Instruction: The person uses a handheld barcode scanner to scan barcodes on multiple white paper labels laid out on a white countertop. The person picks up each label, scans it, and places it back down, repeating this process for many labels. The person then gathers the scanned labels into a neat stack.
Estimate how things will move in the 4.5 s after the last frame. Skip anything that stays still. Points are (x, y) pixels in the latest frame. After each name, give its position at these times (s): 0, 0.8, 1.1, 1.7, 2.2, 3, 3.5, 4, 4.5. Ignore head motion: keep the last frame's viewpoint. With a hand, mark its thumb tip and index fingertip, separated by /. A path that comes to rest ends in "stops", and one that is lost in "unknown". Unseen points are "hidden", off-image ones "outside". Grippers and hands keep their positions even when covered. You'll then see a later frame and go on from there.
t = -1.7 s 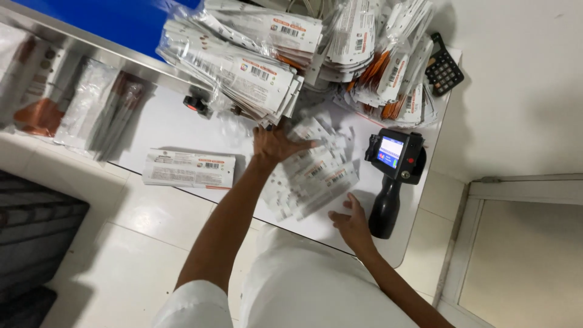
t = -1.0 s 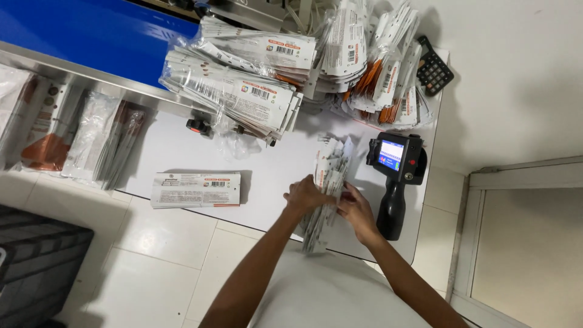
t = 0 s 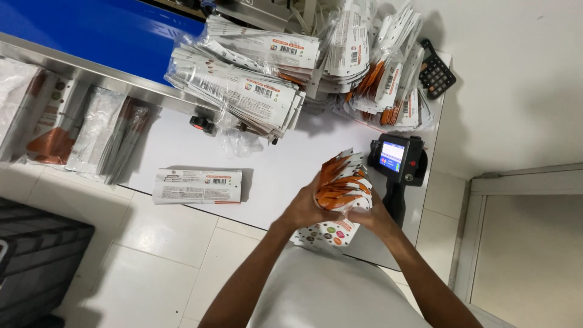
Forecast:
bunch of orange and white pouches: (339, 196) (317, 194) (317, 221) (358, 212) (343, 207) (350, 211) (344, 207) (349, 211) (327, 206)
clear plastic bag: (240, 141) (240, 141) (240, 141) (240, 141) (240, 141) (282, 163) (283, 165) (277, 174) (296, 173)
left hand: (352, 217)/(344, 159) (320, 199)/(327, 190) (314, 186)/(309, 154) (361, 233)/(321, 175) (357, 242)/(322, 206) (327, 211)/(288, 190) (357, 242)/(338, 210) (283, 178)/(283, 166) (299, 191)/(274, 167)
right hand: (340, 217)/(344, 184) (330, 219)/(323, 160) (321, 218)/(311, 185) (364, 189)/(357, 188) (323, 206)/(335, 186) (333, 198)/(340, 184) (322, 201)/(337, 184) (329, 203)/(328, 188) (308, 210)/(311, 190)

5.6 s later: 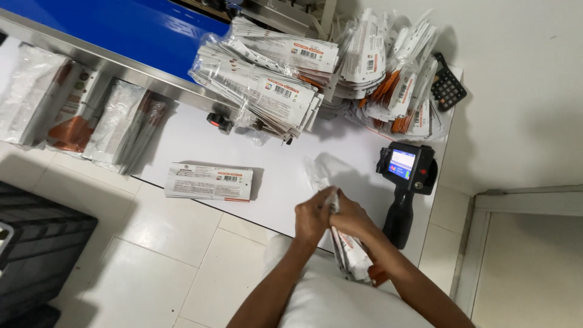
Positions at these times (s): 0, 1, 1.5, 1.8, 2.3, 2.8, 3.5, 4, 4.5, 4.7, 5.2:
bunch of orange and white pouches: (349, 239) (302, 61) (310, 68) stops
clear plastic bag: (325, 182) (279, 31) (288, 46) (288, 46) (288, 46) hidden hidden hidden hidden hidden hidden
stack of white barcode pouches: (210, 182) (206, 183) (253, 187) (332, 207) (364, 191) (358, 189) (347, 197) stops
black handheld scanner: (406, 179) (406, 179) (406, 179) (420, 179) (424, 181) (409, 194) (389, 188) (412, 190) (368, 194) (391, 186) (367, 193)
white barcode pouch: hidden hidden hidden hidden hidden hidden (345, 199) (339, 192) (280, 159) stops
white barcode pouch: hidden hidden hidden hidden hidden hidden hidden hidden (338, 207) (343, 204) (287, 162)
left hand: (332, 198)/(334, 185) (243, 206)/(231, 166) (259, 211)/(258, 170) (336, 231)/(331, 191) (388, 239)/(367, 188) (353, 211)/(340, 206) (327, 212)/(322, 201) (306, 190)/(307, 189) (320, 201)/(316, 197) (316, 199)/(315, 197) (321, 201)/(317, 197)
right hand: (320, 221)/(329, 196) (321, 110)/(346, 49) (440, 139)/(453, 127) (400, 193)/(421, 190) (402, 195)/(411, 199) (396, 216)/(400, 230) (380, 211)/(385, 219) (397, 210)/(402, 222) (364, 216)/(372, 225) (381, 208)/(389, 219) (362, 216)/(371, 226)

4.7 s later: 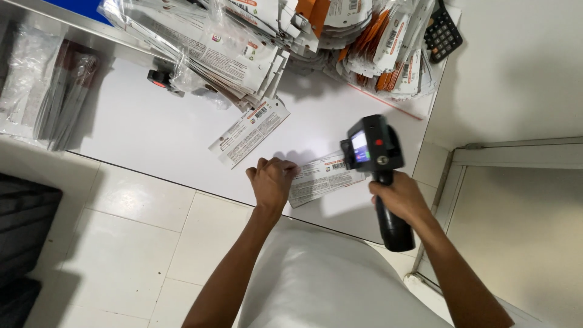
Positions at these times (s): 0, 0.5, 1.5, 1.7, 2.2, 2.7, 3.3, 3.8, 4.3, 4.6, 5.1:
black handheld scanner: (377, 161) (350, 169) (386, 160) (374, 164) (388, 160) (371, 163) (361, 165) (355, 168) (389, 159) (348, 170) (367, 167)
white barcode pouch: (323, 177) (259, 131) hidden hidden hidden hidden hidden hidden hidden hidden hidden
white barcode pouch: hidden (317, 181) (258, 131) hidden hidden hidden hidden hidden hidden hidden hidden
white barcode pouch: hidden hidden (323, 171) (279, 139) (273, 133) hidden hidden hidden hidden hidden hidden
white barcode pouch: hidden hidden hidden hidden (310, 155) (273, 135) hidden hidden hidden hidden hidden
white barcode pouch: hidden hidden hidden hidden hidden (324, 177) (273, 135) hidden hidden hidden hidden
white barcode pouch: hidden hidden hidden hidden hidden hidden (322, 178) (276, 132) (276, 132) hidden hidden
white barcode pouch: hidden hidden hidden hidden hidden hidden hidden hidden (309, 157) (275, 131) hidden
white barcode pouch: hidden hidden hidden hidden hidden hidden hidden hidden hidden (318, 182) (281, 144)
left hand: (294, 173)/(293, 170) (299, 175)/(295, 171) (294, 166)/(290, 165) (281, 159)/(271, 144) (281, 162)/(278, 157) (299, 174)/(294, 173) (297, 176)/(294, 174) (293, 167)/(286, 162) (282, 162)/(278, 157) (299, 175)/(292, 172) (281, 163)/(272, 150)
right hand: (365, 187)/(373, 198) (343, 196)/(352, 207) (371, 187)/(378, 199) (364, 192)/(370, 206) (370, 185)/(378, 200) (361, 189)/(370, 198) (353, 192)/(364, 202) (351, 195)/(358, 206) (374, 184)/(382, 199) (345, 197)/(354, 208) (356, 194)/(367, 207)

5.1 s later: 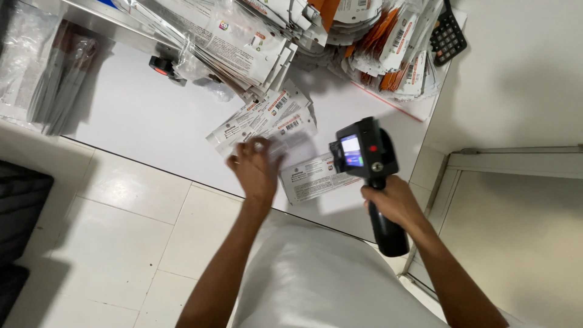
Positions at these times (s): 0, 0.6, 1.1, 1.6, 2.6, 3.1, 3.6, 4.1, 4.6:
black handheld scanner: (370, 166) (397, 160) (364, 164) (352, 168) (401, 160) (376, 164) (384, 157) (352, 163) (353, 165)
white barcode pouch: hidden (320, 165) (279, 132) hidden hidden hidden hidden hidden hidden
white barcode pouch: hidden hidden (323, 176) (280, 126) (280, 126) hidden hidden hidden hidden
white barcode pouch: hidden hidden hidden hidden (324, 170) (282, 137) (281, 136) hidden hidden
white barcode pouch: hidden hidden hidden hidden hidden hidden (324, 168) (284, 136) hidden
white barcode pouch: hidden hidden hidden hidden hidden hidden hidden (318, 179) (292, 144)
left hand: (282, 159)/(273, 145) (288, 164)/(283, 159) (296, 172)/(294, 170) (299, 175)/(295, 165) (302, 174)/(292, 168) (277, 152)/(271, 139) (290, 166)/(288, 165) (296, 169)/(292, 169) (294, 167)/(288, 159)
right hand: (357, 193)/(367, 207) (378, 182)/(386, 197) (355, 190)/(364, 201) (344, 195)/(355, 207) (384, 186)/(388, 194) (365, 190)/(371, 201) (370, 181)/(375, 193) (347, 188)/(355, 198) (346, 190)/(356, 205)

